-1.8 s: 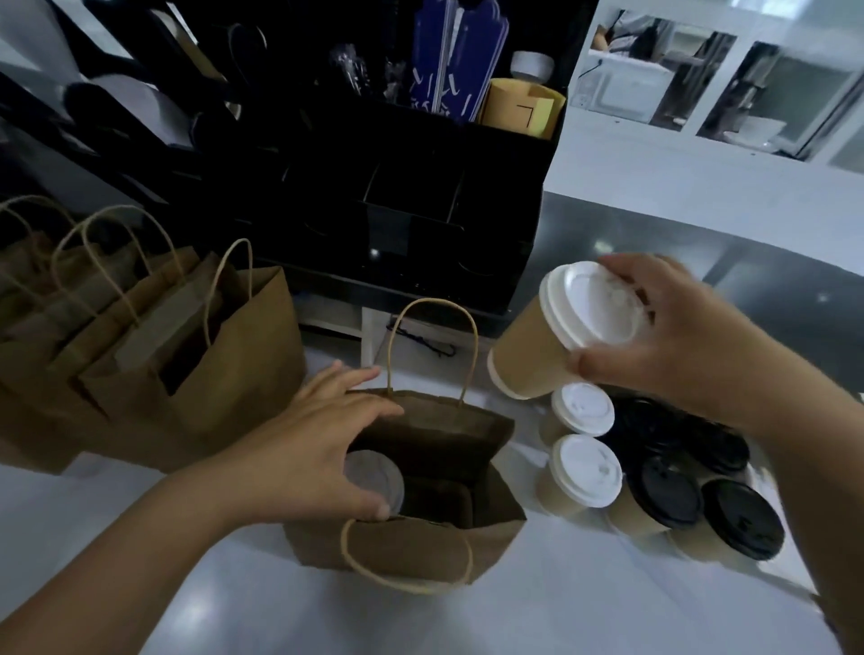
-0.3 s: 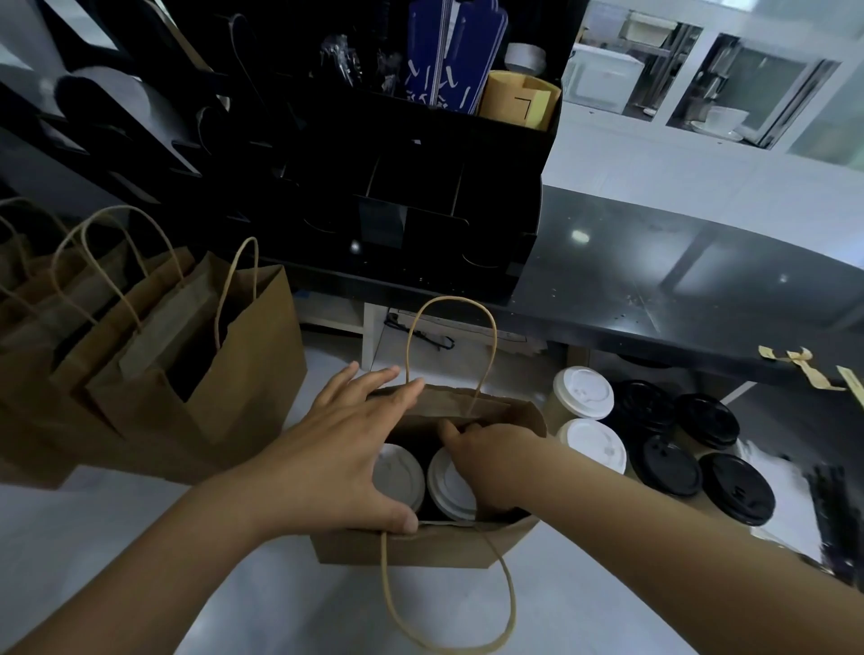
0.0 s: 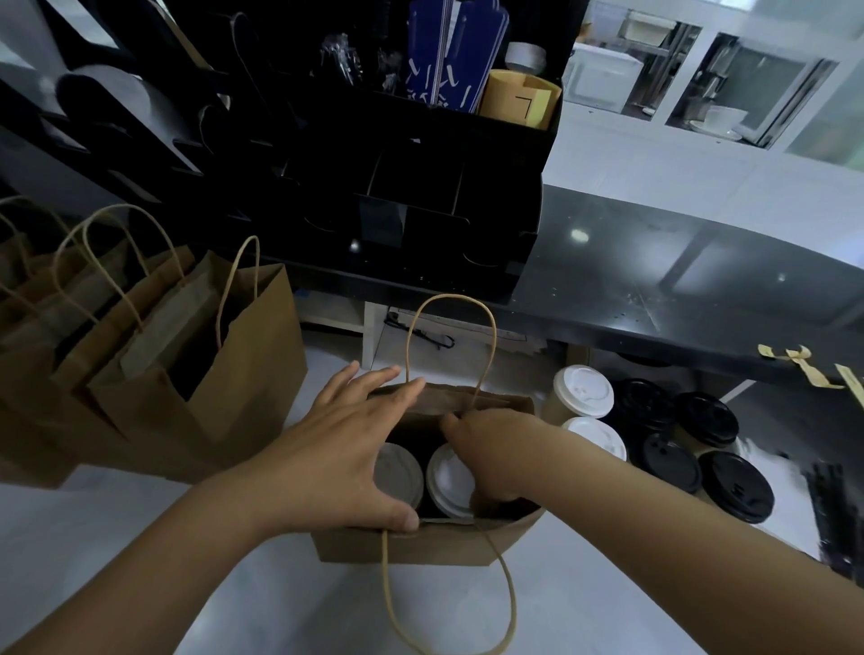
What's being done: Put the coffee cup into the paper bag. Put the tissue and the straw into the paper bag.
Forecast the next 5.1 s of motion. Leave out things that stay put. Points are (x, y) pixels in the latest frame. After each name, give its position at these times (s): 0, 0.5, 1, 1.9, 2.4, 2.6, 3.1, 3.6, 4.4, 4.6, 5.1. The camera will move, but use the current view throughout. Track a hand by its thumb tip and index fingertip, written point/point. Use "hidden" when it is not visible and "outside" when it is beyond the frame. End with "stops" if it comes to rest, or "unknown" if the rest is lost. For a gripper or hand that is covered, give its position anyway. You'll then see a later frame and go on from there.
brown paper bag with handles: (425, 493) (428, 489) (426, 488) (442, 520) (615, 593) (691, 605) (798, 619) (842, 615) (863, 615) outside outside
paper coffee cup with white lid: (454, 482) (464, 489) (461, 493) (494, 507) (659, 579) (727, 592) (834, 613) outside stops
paper coffee cup with white lid: (396, 477) (396, 477) (396, 477) (404, 494) (548, 550) (607, 562) (689, 570) (716, 591) stops
white tissue: (786, 497) (786, 497) (786, 497) (786, 497) (786, 497) (786, 497) (786, 497) (786, 497) (795, 501) (813, 499) (792, 488)
left hand: (423, 524)/(426, 370) (424, 523)/(429, 369) (428, 511)/(437, 371) (404, 413)/(448, 434) (555, 462)/(608, 488) (619, 476)/(675, 504) (711, 490)/(785, 521) (746, 503)/(824, 529) (764, 512)/(830, 535) (774, 518)/(836, 547) (839, 504)/(840, 505)
right hand: (478, 489)/(444, 425) (474, 474)/(463, 455) (467, 488)/(461, 468) (553, 488)/(578, 496) (735, 570)/(770, 579) (809, 589)/(853, 598) outside (794, 511)/(797, 503) (819, 496)/(816, 499) (837, 492)/(838, 505) (757, 531)/(776, 512)

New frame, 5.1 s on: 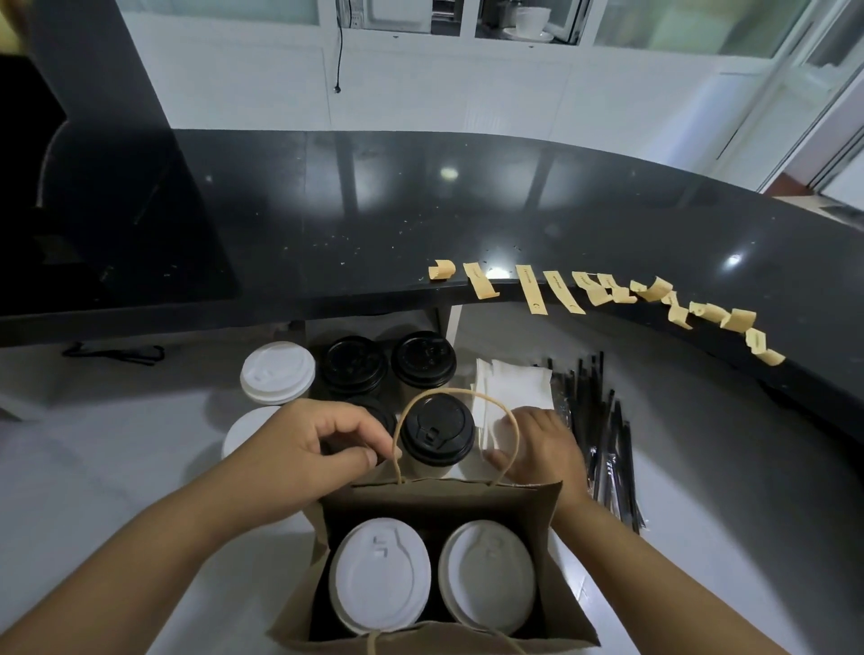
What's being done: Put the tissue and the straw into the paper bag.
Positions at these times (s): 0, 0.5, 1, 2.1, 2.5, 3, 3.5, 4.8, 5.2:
brown paper bag with handles: (435, 567) (436, 569) (433, 572) (404, 614) (394, 606) (414, 620) (451, 610) (470, 581) (462, 604)
white tissue: (516, 402) (517, 403) (515, 407) (472, 486) (386, 544) (449, 557) stops
pair of black straws: (622, 562) (622, 562) (622, 562) (622, 562) (622, 562) (622, 562) (622, 562) (666, 489) (717, 444)
left hand: (382, 460)/(403, 455) (374, 456)/(402, 455) (372, 463)/(398, 471) (350, 525)/(396, 481) (324, 529)/(394, 485) (334, 542)/(399, 491) (377, 518)/(439, 503) (409, 477)/(461, 478) (411, 485)/(446, 495)
right hand: (489, 458)/(506, 432) (492, 453)/(505, 431) (501, 451)/(507, 438) (453, 564)/(461, 574) (389, 584)/(393, 580) (469, 490)/(451, 505) (651, 499)/(642, 506) (646, 534)/(652, 540) (683, 458)/(674, 518)

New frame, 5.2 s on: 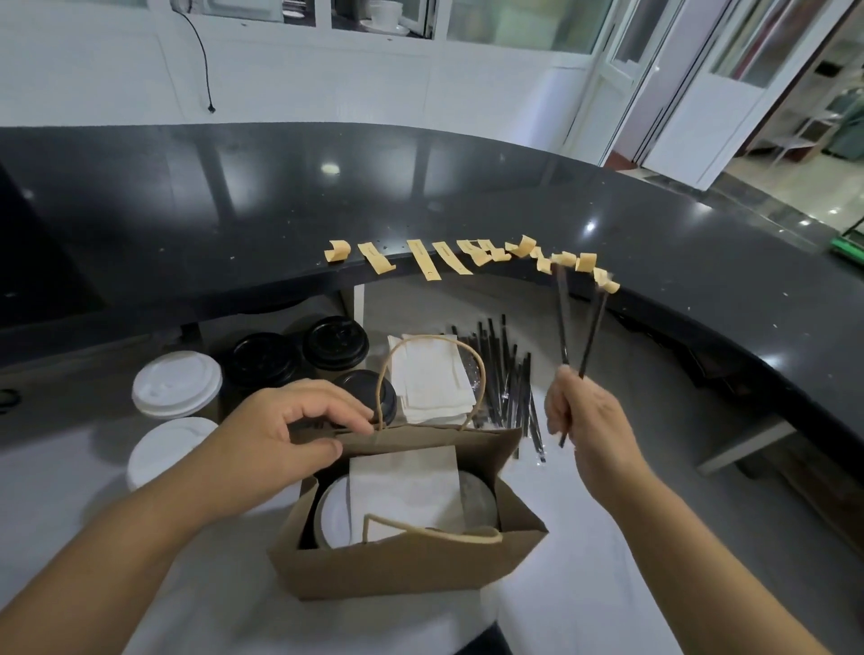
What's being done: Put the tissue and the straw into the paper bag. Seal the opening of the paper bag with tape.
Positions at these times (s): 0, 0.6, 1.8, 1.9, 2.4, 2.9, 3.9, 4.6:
brown paper bag with handles: (405, 524) (391, 538) (388, 538) (392, 538) (399, 538) (406, 533) (400, 544) (401, 552)
pair of black straws: (576, 348) (392, 453) (354, 517) (354, 517) (354, 517) (354, 517) (354, 517) hidden
left hand: (343, 443)/(375, 437) (315, 488)/(359, 419) (319, 606)/(280, 416) (322, 596)/(284, 421) (317, 599)/(314, 450) (311, 517)/(317, 457) (326, 592)/(318, 457) (319, 543)/(328, 485)
right hand: (558, 369)/(558, 414) (441, 493)/(449, 500) (489, 540)/(484, 390) (477, 566)/(479, 398) (489, 544)/(474, 408) (495, 545)/(477, 417) (490, 537)/(475, 424) (476, 529)/(468, 416)

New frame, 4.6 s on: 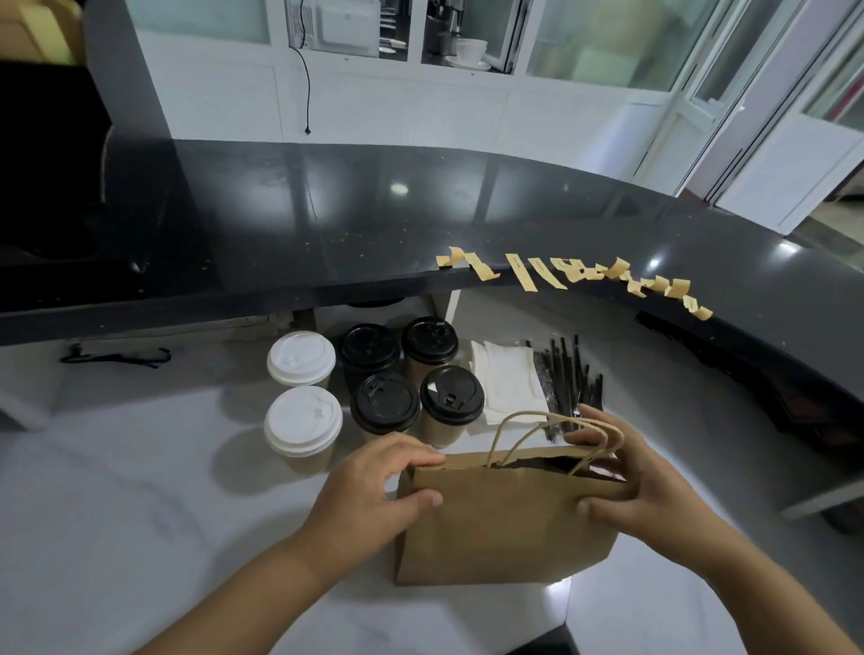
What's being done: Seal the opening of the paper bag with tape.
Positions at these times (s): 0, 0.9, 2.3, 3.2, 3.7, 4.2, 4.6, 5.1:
brown paper bag with handles: (510, 519) (527, 497) (512, 516) stops
tan tape strip: (450, 257) (451, 257) (469, 446) (461, 451) (456, 450) (455, 453) (457, 465) (455, 466)
left hand: (443, 498)/(450, 452) (459, 470)/(467, 429) (449, 480)/(456, 438) (447, 476)/(456, 446) (442, 472)/(454, 445) (437, 464)/(465, 446) (446, 462)/(473, 443) (444, 453)/(471, 440)
right hand: (576, 512)/(573, 411) (478, 259)/(442, 228) (480, 470)/(475, 468) (470, 472)/(464, 459) (469, 471)/(459, 458) (487, 479)/(462, 473) (465, 465)/(459, 454) (451, 486)/(457, 462)

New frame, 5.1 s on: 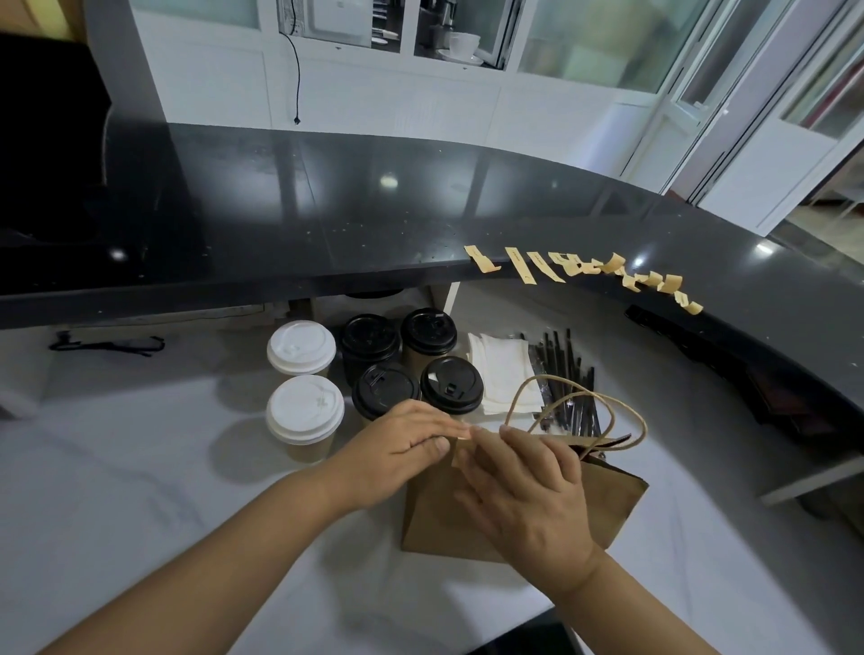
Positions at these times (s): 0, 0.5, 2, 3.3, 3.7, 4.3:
brown paper bag with handles: (513, 497) (515, 499) (515, 510) (538, 503) stops
left hand: (452, 438)/(476, 427) (474, 457)/(482, 426) (481, 484)/(472, 393) (619, 449)/(605, 417) (617, 455)/(601, 436) (610, 454)/(604, 439)
right hand: (458, 470)/(463, 447) (469, 492)/(471, 480) (607, 503)/(678, 463) (613, 470)/(603, 432) (615, 478)/(613, 456) (690, 371)/(683, 358)

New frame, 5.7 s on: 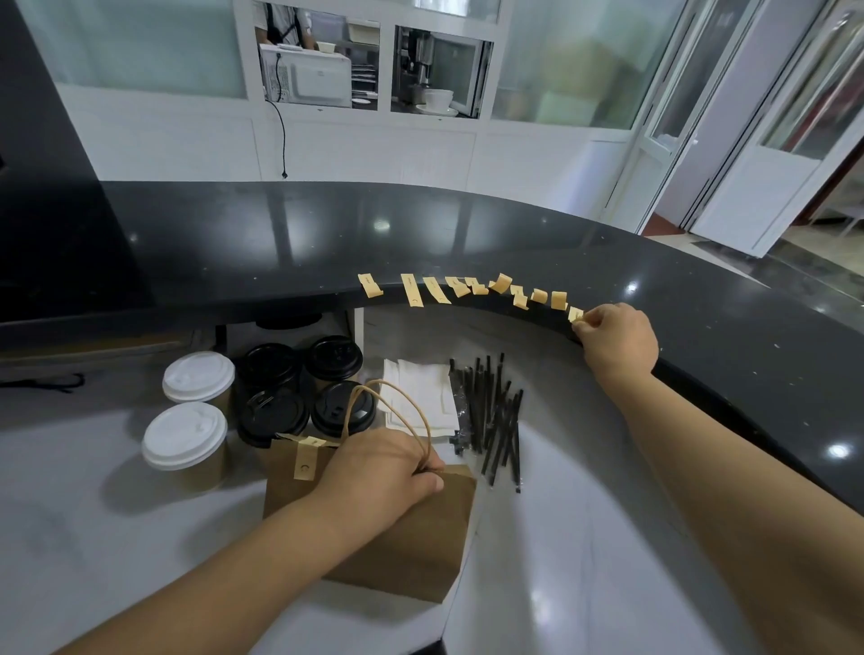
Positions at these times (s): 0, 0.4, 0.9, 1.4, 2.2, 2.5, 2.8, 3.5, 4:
tan tape strip: (576, 316) (574, 312) (453, 440) (448, 456) (438, 479) (437, 484) (440, 484) stops
right hand: (582, 320)/(583, 321) (572, 323)/(572, 330) (462, 481)/(462, 474) (447, 480)/(453, 493) (435, 487)/(445, 492) (431, 491)/(451, 502) (439, 502)/(447, 500) (448, 488)/(450, 496) (448, 488)/(464, 468)

